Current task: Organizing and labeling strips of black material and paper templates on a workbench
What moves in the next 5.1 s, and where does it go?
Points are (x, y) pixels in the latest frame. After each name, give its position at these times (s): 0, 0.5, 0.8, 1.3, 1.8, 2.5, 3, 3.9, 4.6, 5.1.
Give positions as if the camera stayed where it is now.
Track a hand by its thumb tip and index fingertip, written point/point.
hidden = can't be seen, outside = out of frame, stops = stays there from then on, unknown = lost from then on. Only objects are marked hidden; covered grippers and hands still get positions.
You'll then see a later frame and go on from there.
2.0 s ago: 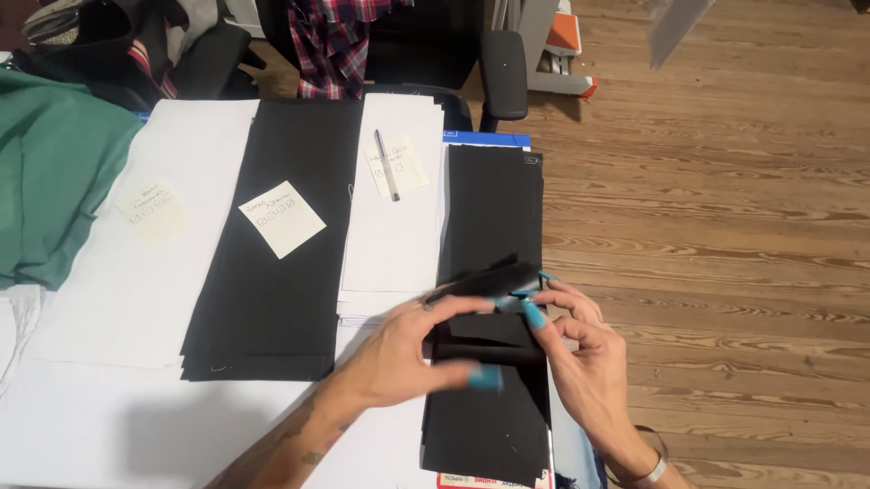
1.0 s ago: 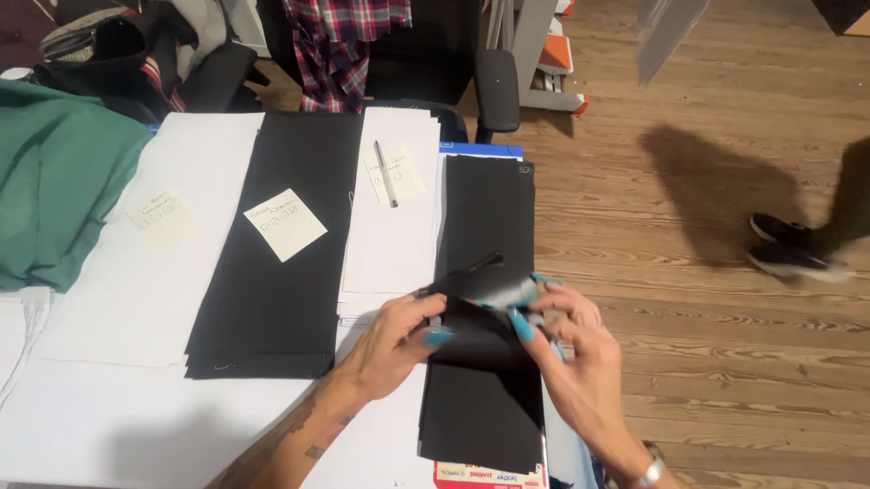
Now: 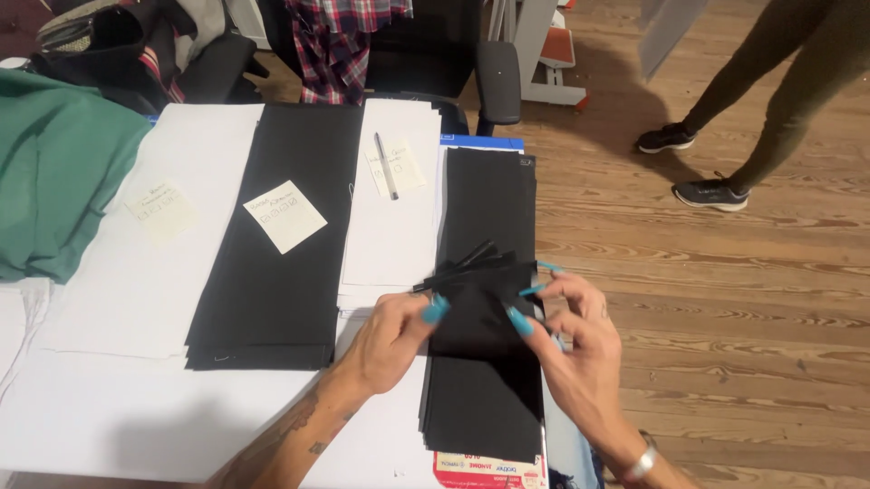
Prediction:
left hand: (447, 308)/(413, 327) (452, 321)/(471, 306) (458, 318)/(470, 303) (461, 319)/(471, 291) (464, 314)/(471, 293) (452, 304)/(424, 330) (472, 305)/(470, 264) (456, 308)/(445, 293) (468, 323)/(415, 331) (461, 319)/(415, 328)
right hand: (521, 321)/(545, 352) (504, 441)/(495, 378) (512, 390)/(508, 387) (549, 323)/(548, 314) (510, 398)/(496, 368) (523, 309)/(549, 353) (551, 338)/(579, 302) (527, 290)/(545, 334) (516, 437)/(503, 374) (522, 320)/(537, 352)

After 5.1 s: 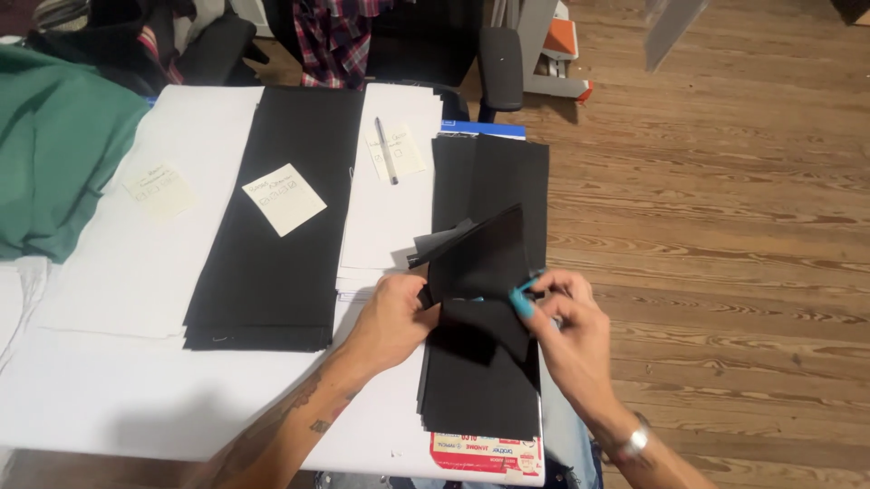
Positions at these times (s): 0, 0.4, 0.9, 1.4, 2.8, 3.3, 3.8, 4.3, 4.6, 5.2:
left hand: (457, 303)/(411, 311) (472, 311)/(442, 305) (464, 304)/(421, 309) (447, 283)/(406, 312) (476, 354)/(451, 320) (464, 286)/(402, 309) (432, 281)/(401, 310) (413, 300)/(404, 316) (427, 287)/(402, 308) (465, 286)/(398, 303)
right hand: (518, 303)/(533, 335) (538, 262)/(528, 292) (508, 391)/(498, 341) (522, 277)/(531, 311) (517, 263)/(516, 293) (532, 402)/(509, 351) (528, 262)/(531, 311) (520, 269)/(534, 313) (525, 254)/(536, 303) (560, 387)/(544, 347)

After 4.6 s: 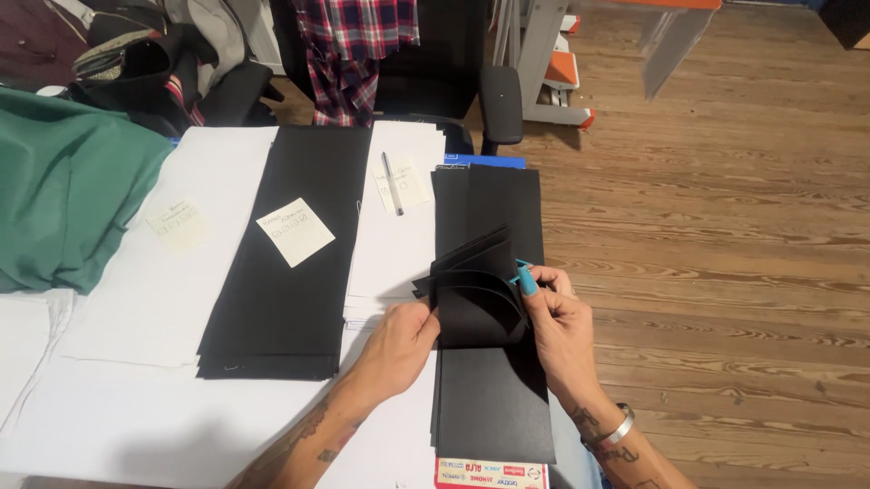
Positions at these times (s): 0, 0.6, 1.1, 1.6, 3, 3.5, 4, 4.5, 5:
left hand: (431, 312)/(407, 333) (468, 312)/(403, 329) (466, 312)/(404, 331) (466, 316)/(404, 336) (457, 305)/(406, 335) (441, 328)/(407, 346) (473, 321)/(406, 332) (463, 316)/(411, 342) (469, 313)/(408, 332)
right hand: (525, 280)/(537, 329) (562, 413)/(545, 373) (535, 424)/(521, 420) (530, 362)/(530, 348) (532, 433)/(528, 416) (520, 314)/(530, 320) (555, 472)/(531, 413) (528, 356)/(537, 359) (566, 455)/(542, 408)

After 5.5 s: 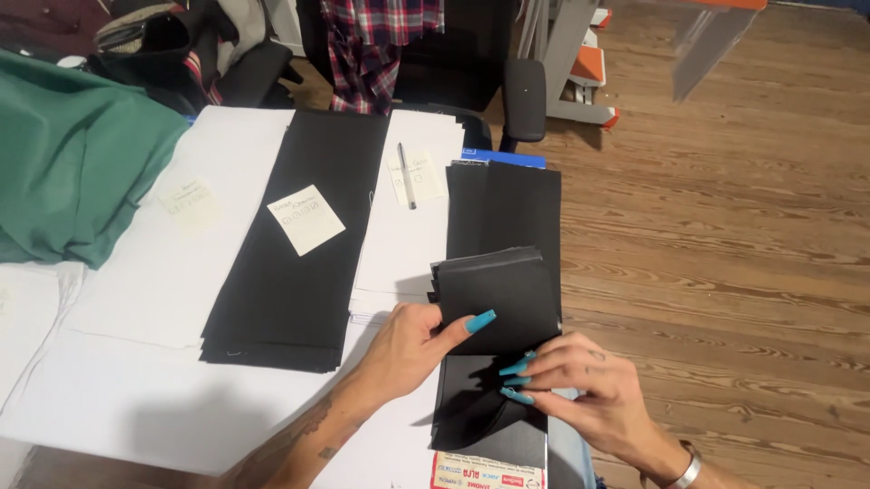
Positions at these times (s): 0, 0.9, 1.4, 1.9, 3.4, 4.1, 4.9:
left hand: (479, 320)/(414, 335) (479, 318)/(418, 335) (482, 321)/(420, 341) (477, 321)/(411, 335) (486, 329)/(419, 341) (485, 328)/(418, 341) (444, 314)/(417, 341)
right hand: (524, 397)/(524, 389) (558, 472)/(530, 429) (529, 385)/(539, 382) (569, 384)/(558, 367) (544, 460)/(510, 439) (519, 415)/(511, 385) (528, 328)/(542, 326)

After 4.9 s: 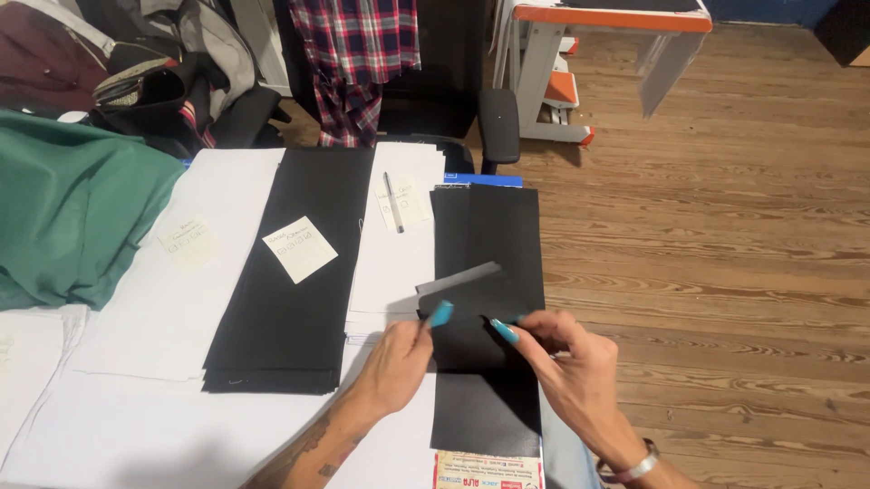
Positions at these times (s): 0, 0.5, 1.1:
left hand: (434, 328)/(410, 356) (477, 346)/(405, 357) (473, 357)/(407, 365)
right hand: (512, 334)/(525, 331) (560, 486)/(516, 435) (539, 378)/(550, 362)

